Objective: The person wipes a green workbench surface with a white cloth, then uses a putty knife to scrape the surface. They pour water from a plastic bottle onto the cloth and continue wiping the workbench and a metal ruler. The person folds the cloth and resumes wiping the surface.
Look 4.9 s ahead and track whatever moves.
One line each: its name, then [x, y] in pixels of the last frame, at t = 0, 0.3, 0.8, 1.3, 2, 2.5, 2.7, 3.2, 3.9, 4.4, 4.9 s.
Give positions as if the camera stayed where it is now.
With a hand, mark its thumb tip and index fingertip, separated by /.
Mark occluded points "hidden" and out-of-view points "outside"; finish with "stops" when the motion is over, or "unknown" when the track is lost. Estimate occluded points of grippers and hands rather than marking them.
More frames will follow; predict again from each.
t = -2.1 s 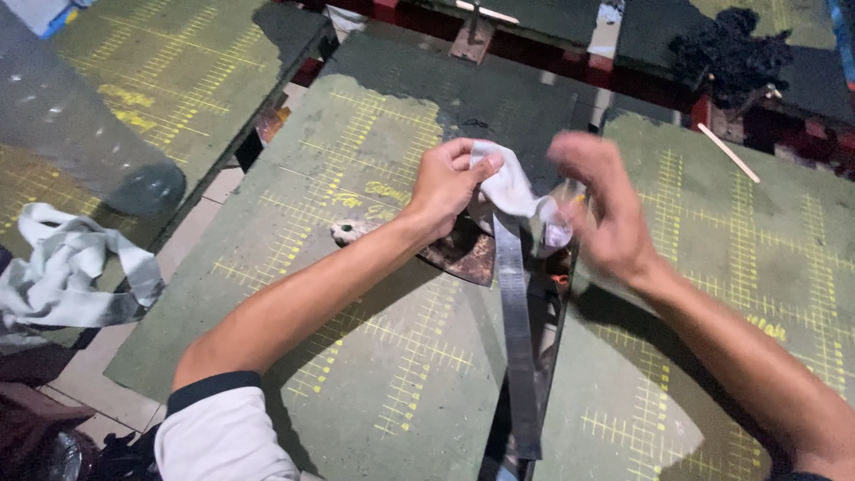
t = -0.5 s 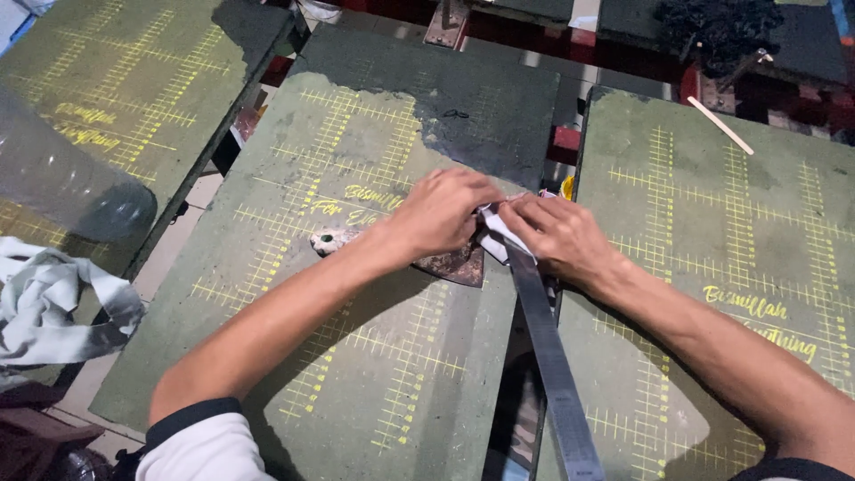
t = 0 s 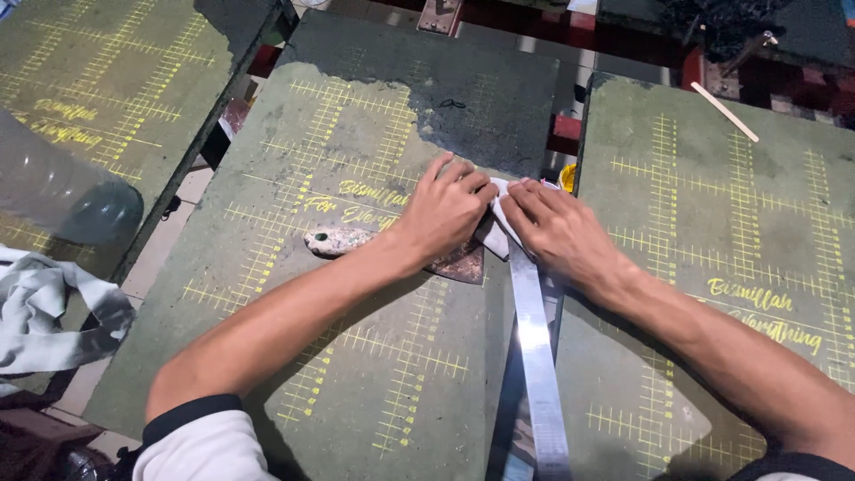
small white cloth: [500, 214] [500, 208] [506, 204] [510, 199] [506, 189] [503, 195] [526, 180] [511, 205] [380, 101] [501, 192] [511, 197]
metal ruler: [536, 345] [513, 345] [549, 344] [539, 331] [558, 319] [591, 335] [614, 297] [698, 156] [532, 296] [513, 380] [456, 366]
left hand: [486, 197]/[489, 195] [484, 198]/[487, 194] [500, 232]/[497, 199] [514, 258]/[494, 207] [521, 261]/[494, 203] [522, 253]/[494, 202] [511, 226]/[494, 192] [472, 180]/[484, 166] [376, 115]/[376, 89] [498, 164]/[495, 150] [490, 186]/[505, 154]
right hand: [516, 219]/[506, 202] [523, 213]/[513, 202] [527, 215]/[520, 205] [525, 201]/[517, 195] [520, 190]/[517, 183] [532, 195]/[524, 185] [533, 171]/[522, 158] [526, 197]/[510, 157] [490, 264]/[474, 240] [439, 299]/[412, 285] [522, 155]/[506, 166]

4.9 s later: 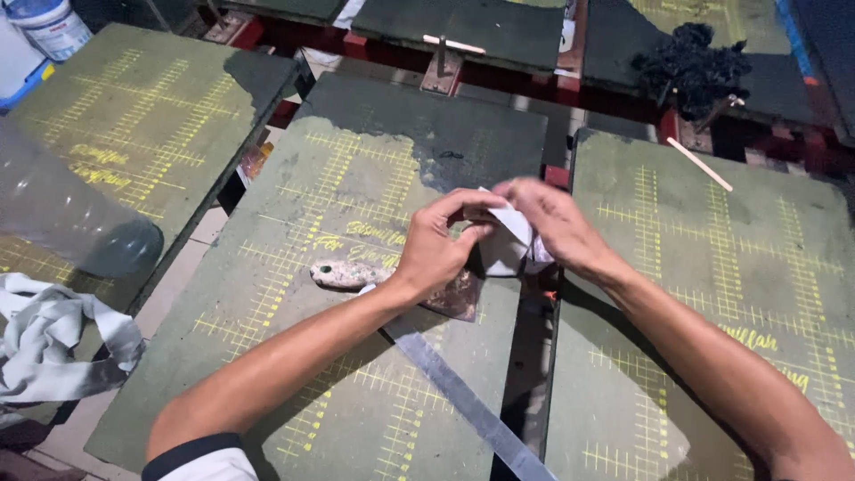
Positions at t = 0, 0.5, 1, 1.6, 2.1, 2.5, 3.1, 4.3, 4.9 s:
small white cloth: [506, 235] [561, 184] [513, 211] [502, 226] [490, 202] [489, 214] [486, 193] [489, 209] [487, 199]
left hand: [487, 226]/[500, 197] [511, 264]/[509, 220] [523, 305]/[503, 247] stops
right hand: [516, 198]/[502, 208] [539, 196]/[544, 182] [509, 228]/[503, 221] [499, 223]/[499, 220] [487, 200]/[484, 195] [488, 217]/[489, 208] [485, 198]/[485, 194] [486, 207]/[486, 206] [486, 196]/[489, 195]

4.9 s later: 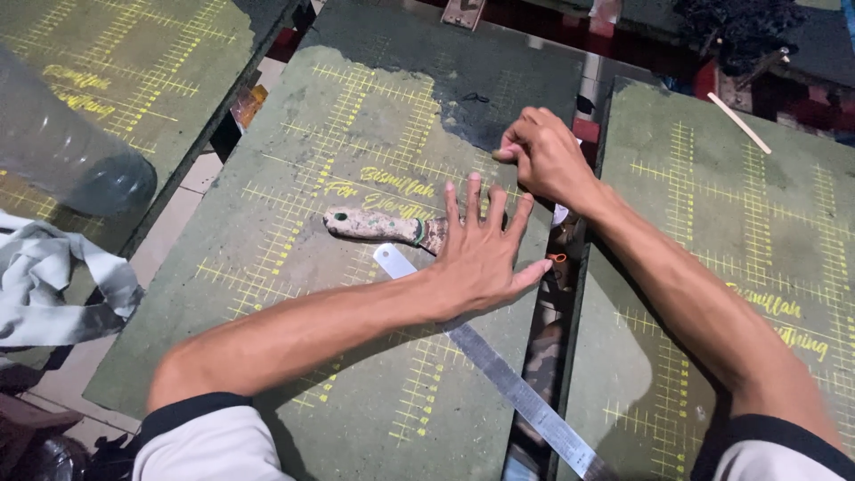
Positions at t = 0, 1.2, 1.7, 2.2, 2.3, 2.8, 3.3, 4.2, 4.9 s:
small white cloth: [505, 155] [500, 162] [498, 160] [493, 154] [498, 145] [501, 143] [503, 131] [502, 173] [500, 170]
right hand: [505, 151]/[508, 150] [497, 157]/[500, 158] [498, 155]/[499, 153] [489, 153]/[496, 152] [490, 145]/[497, 144] [498, 139]/[501, 139] [497, 138]/[494, 140] [496, 168]/[498, 167] [493, 162]/[497, 161]

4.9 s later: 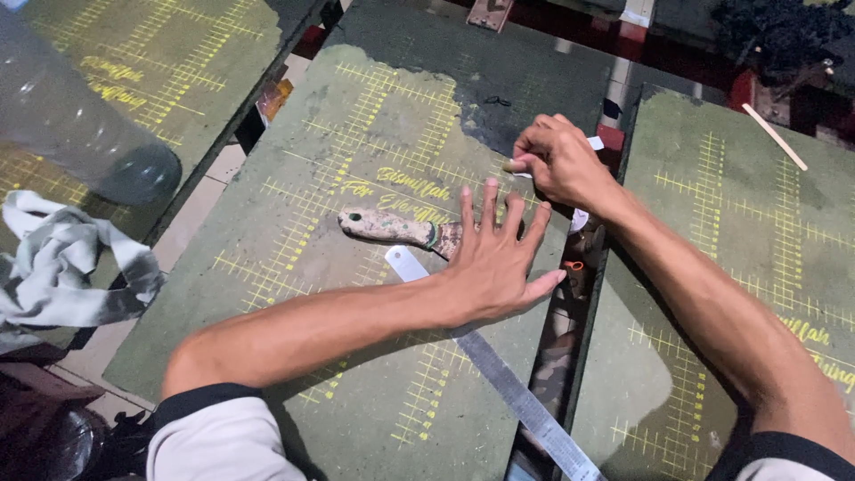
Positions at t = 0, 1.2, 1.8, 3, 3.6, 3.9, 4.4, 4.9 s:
small white cloth: [521, 170] [527, 151] [546, 146] [547, 186] [548, 188] [546, 166] [553, 169] [565, 182]
left hand: [565, 274]/[543, 209] [561, 265]/[543, 203] [557, 262]/[540, 204] stops
right hand: [514, 162]/[519, 160] [519, 147]/[527, 146] [539, 142]/[542, 141] [537, 174]/[546, 171] [541, 178]/[550, 174] [538, 160]/[544, 158] [543, 165]/[549, 163] [555, 182]/[562, 177]

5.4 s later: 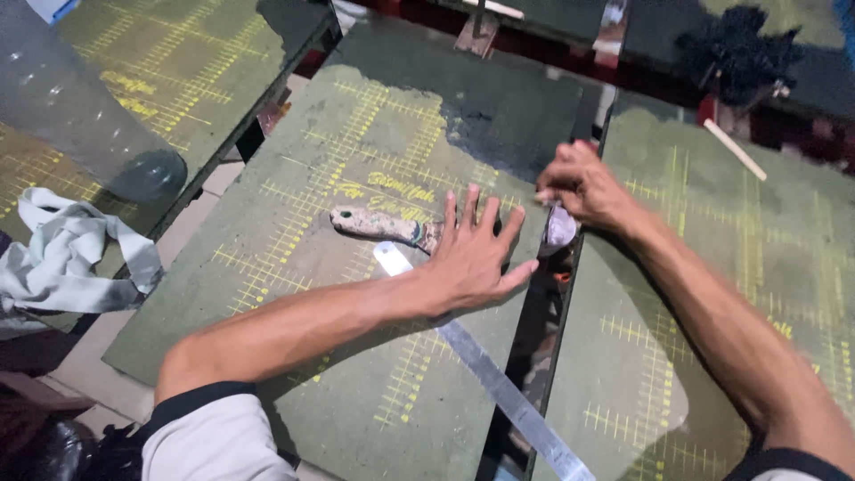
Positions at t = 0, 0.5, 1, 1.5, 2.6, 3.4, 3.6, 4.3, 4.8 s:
small white cloth: [548, 199] [548, 198] [553, 193] [550, 189] [551, 179] [543, 194] [542, 175] [547, 179] [536, 167]
left hand: [535, 265]/[517, 213] [534, 265]/[516, 213] [535, 264]/[517, 214] [529, 256]/[517, 212] [531, 254]/[517, 206] [520, 248]/[514, 201] [515, 233]/[512, 196] [533, 157]/[532, 149] [518, 151]/[509, 150]
right hand: [537, 202]/[542, 196] [541, 194]/[546, 192] [545, 191]/[551, 188] [542, 187]/[548, 184] [543, 174]/[549, 172] [537, 183]/[541, 180] [533, 171]/[539, 167] [539, 143]/[538, 155] [521, 161]/[530, 161]

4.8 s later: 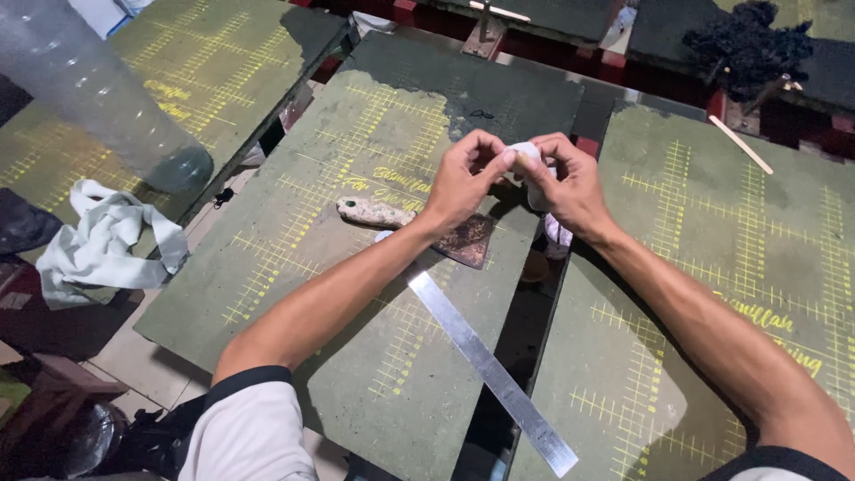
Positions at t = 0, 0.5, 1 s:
small white cloth: [530, 167] [525, 168] [519, 182]
left hand: [512, 152]/[504, 151] [508, 150]/[506, 129] [500, 146]/[505, 122]
right hand: [515, 162]/[525, 162] [537, 138]/[532, 148] [524, 149]/[523, 157]

